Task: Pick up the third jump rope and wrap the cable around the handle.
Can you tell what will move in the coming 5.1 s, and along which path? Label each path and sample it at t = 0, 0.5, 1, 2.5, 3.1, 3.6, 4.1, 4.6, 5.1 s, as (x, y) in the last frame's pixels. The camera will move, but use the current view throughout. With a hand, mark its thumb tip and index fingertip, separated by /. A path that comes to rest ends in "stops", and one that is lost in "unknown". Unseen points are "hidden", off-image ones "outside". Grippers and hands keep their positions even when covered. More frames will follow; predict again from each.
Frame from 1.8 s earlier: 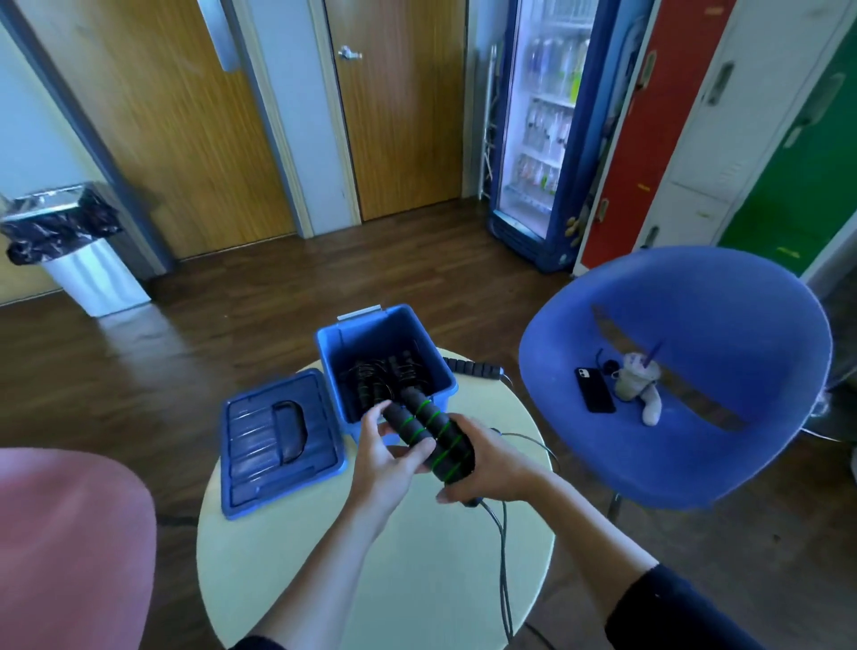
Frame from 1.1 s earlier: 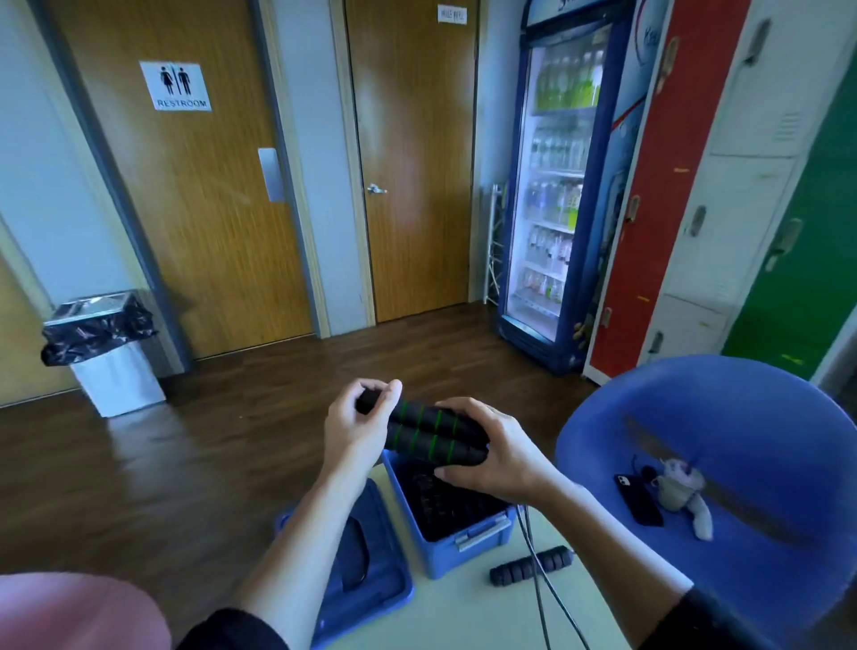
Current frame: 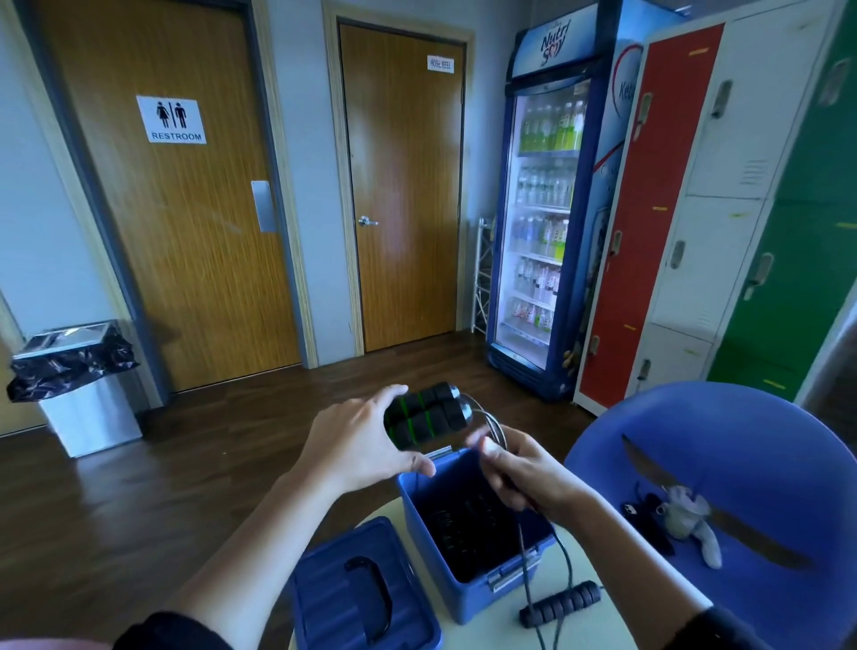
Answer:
jump rope with green-striped black handles: (412, 420) (407, 374) (456, 370) (426, 425) (353, 387) (401, 433) (404, 416) (378, 399) (399, 407)
left hand: (443, 474)/(410, 375) (441, 399)/(392, 394) (502, 403)/(460, 388) (447, 517)/(449, 388) (388, 455)/(330, 364) (424, 491)/(400, 419) (426, 497)/(421, 394) (408, 459)/(359, 367) (429, 458)/(379, 376)
right hand: (472, 441)/(466, 444) (468, 427)/(464, 466) (375, 450)/(375, 470) (406, 449)/(407, 451) (412, 452)/(422, 463) (378, 376)/(413, 354) (401, 430)/(405, 444) (417, 452)/(409, 433) (399, 396)/(401, 385)

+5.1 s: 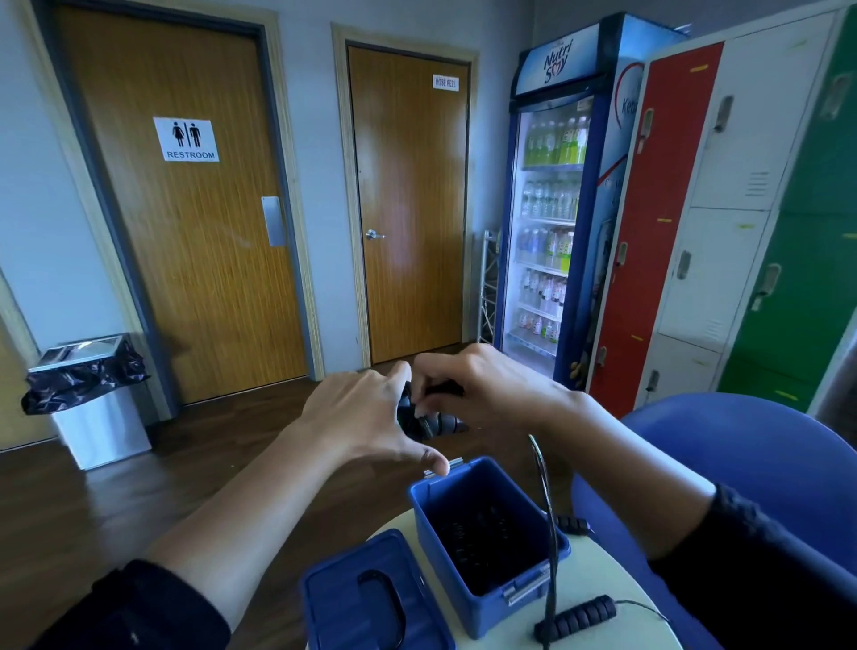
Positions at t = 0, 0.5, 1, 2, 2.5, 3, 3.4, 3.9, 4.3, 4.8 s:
jump rope with green-striped black handles: (418, 418) (425, 442) (446, 454) (415, 404) (423, 448) (435, 461) (432, 426) (404, 422) (442, 466) (443, 448)
left hand: (447, 468)/(396, 388) (453, 469)/(423, 413) (470, 490)/(444, 434) (451, 454)/(409, 398) (463, 520)/(408, 429) (454, 515)/(443, 441) (467, 479)/(444, 418) (446, 476)/(386, 394) (477, 528)/(440, 448) (472, 500)/(467, 393)
right hand: (419, 407)/(421, 396) (429, 419)/(440, 390) (424, 393)/(423, 388) (446, 444)/(458, 473) (438, 463)/(435, 450) (430, 416)/(457, 424) (463, 431)/(472, 464) (440, 459)/(446, 464) (424, 453)/(456, 401) (452, 443)/(458, 457)

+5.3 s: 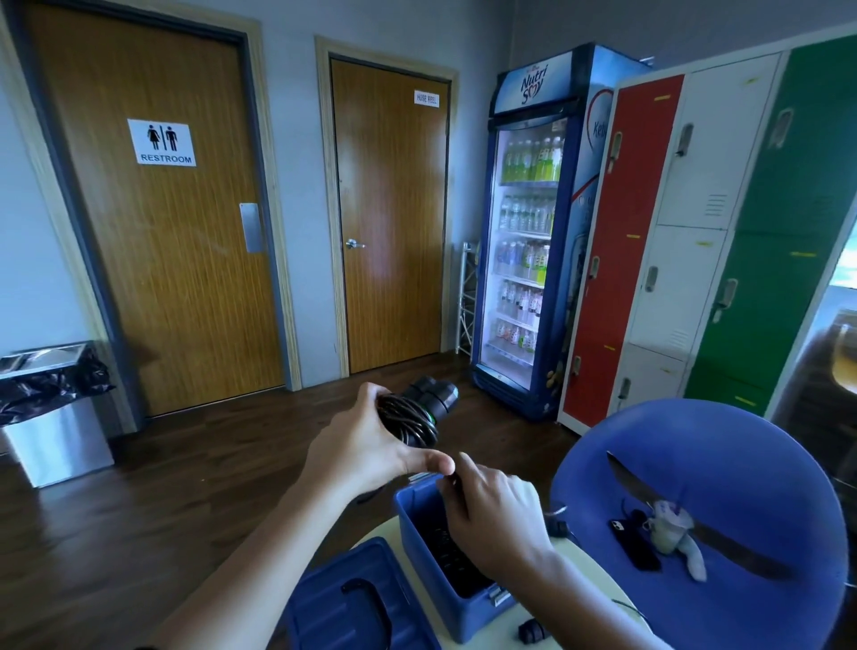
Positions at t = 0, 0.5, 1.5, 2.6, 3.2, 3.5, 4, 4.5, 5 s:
jump rope with green-striped black handles: (408, 415) (435, 433) (430, 439) (427, 455) (421, 460) (420, 469) (414, 461) (412, 472) (399, 462)
left hand: (458, 465)/(393, 389) (477, 506)/(424, 412) (465, 477)/(434, 428) (454, 499)/(428, 448) (452, 508)/(427, 456) (450, 518)/(430, 466) (442, 509)/(421, 458) (438, 519)/(424, 469) (421, 507)/(411, 466)
right hand: (446, 470)/(452, 477) (455, 459)/(453, 460) (447, 422)/(449, 417) (459, 431)/(454, 430) (461, 428)/(447, 424) (462, 435)/(452, 434) (453, 429)/(452, 427) (462, 437)/(451, 440) (443, 494)/(430, 431)

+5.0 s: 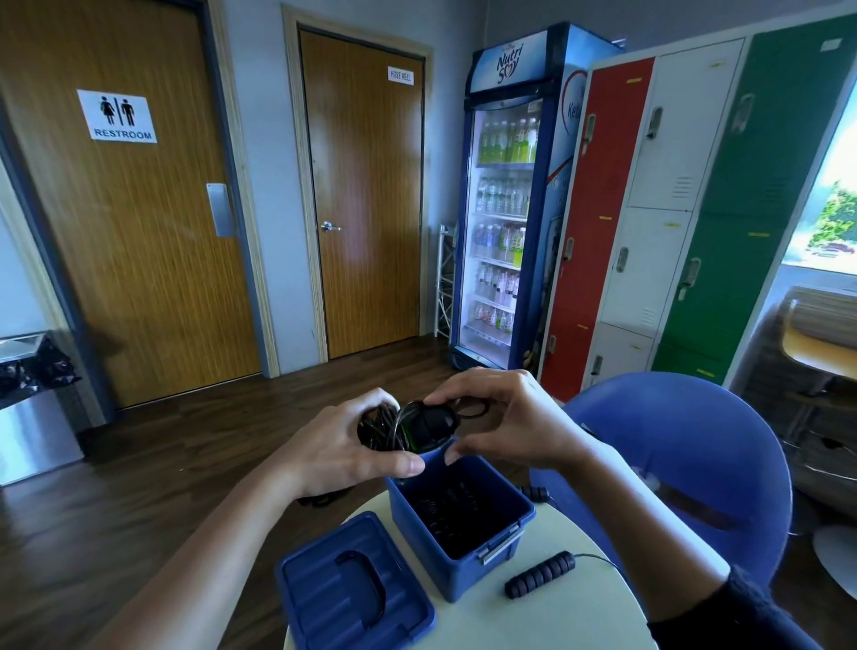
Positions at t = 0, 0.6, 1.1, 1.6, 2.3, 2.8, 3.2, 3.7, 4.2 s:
jump rope with green-striped black handles: (399, 428) (389, 406) (387, 398) (390, 387) (394, 402) (392, 410) (406, 406) (409, 412) (405, 392)
left hand: (423, 465)/(409, 432) (413, 441)/(400, 413) (413, 430)/(396, 404) (419, 423)/(398, 389) (431, 445)/(404, 394) (428, 460)/(400, 403) (443, 462)/(409, 383) (420, 424)/(427, 359) (354, 345)/(347, 391)
right hand: (442, 455)/(427, 398) (425, 415)/(417, 370) (421, 407)/(413, 366) (428, 394)/(414, 357) (414, 416)/(411, 374) (413, 422)/(404, 387) (431, 367)/(431, 335) (420, 363)/(430, 403) (442, 338)/(445, 388)

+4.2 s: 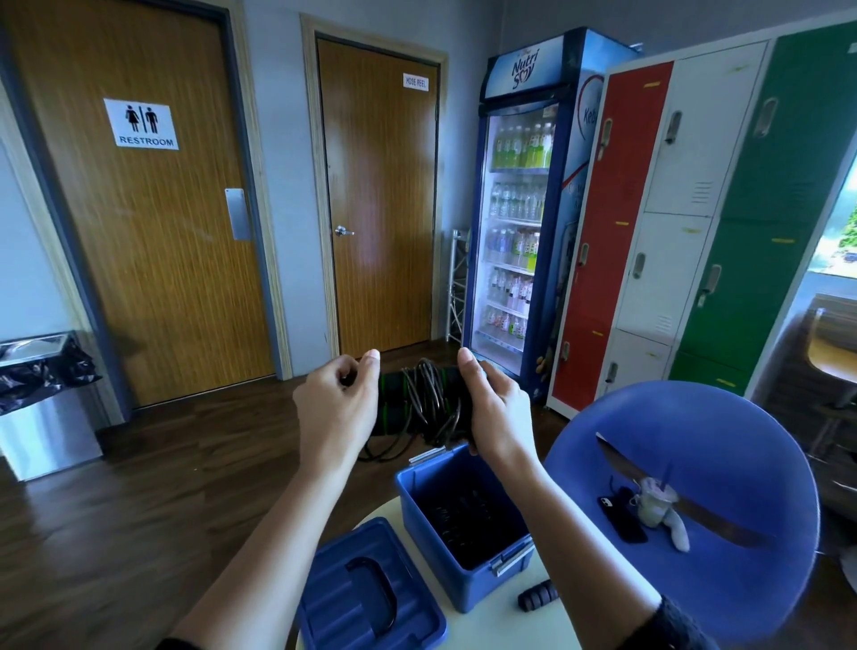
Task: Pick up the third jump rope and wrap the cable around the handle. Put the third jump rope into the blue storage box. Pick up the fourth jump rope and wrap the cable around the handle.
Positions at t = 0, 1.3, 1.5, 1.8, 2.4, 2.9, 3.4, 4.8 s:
jump rope with green-striped black handles: (422, 401) (490, 406) (495, 446) (478, 500) (454, 539) (455, 535) (457, 523) (457, 530)
jump rope with black ribbed handles: (540, 595) (540, 595) (540, 595) (540, 595) (540, 595) (540, 595) (540, 595) (565, 576)
left hand: (371, 353)/(364, 399) (455, 388)/(461, 404) (451, 434)/(454, 439) (440, 495)/(421, 485) (440, 535)/(420, 511) (447, 534)/(418, 510) (447, 542)/(424, 510) (571, 561)/(525, 587)
right hand: (460, 347)/(462, 396) (495, 373)/(496, 400) (488, 414)/(496, 431) (459, 472)/(475, 475) (449, 502)/(458, 503) (450, 511)/(463, 497) (449, 530)/(469, 497) (579, 521)/(578, 496)

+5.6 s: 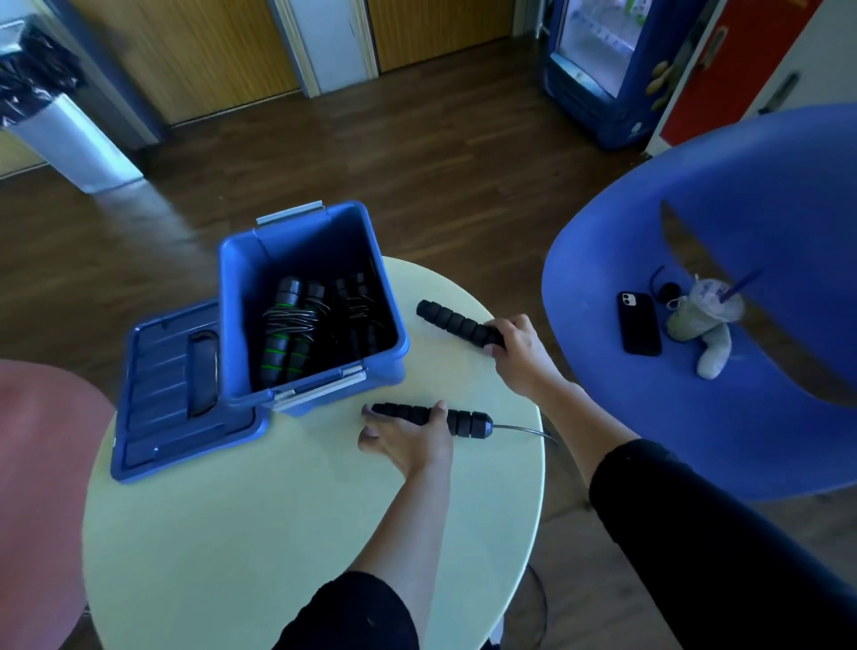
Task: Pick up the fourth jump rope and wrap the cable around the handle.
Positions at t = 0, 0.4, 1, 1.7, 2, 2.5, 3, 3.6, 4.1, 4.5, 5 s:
jump rope with black ribbed handles: (431, 418) (491, 415) (219, 254) hidden hidden hidden hidden hidden hidden hidden hidden
left hand: (446, 404)/(372, 405) (497, 408)/(416, 364) (372, 248)/(281, 161) outside outside unknown
right hand: (490, 342)/(489, 323) (513, 401)/(495, 397) (421, 345)/(399, 258) outside outside outside outside outside unknown

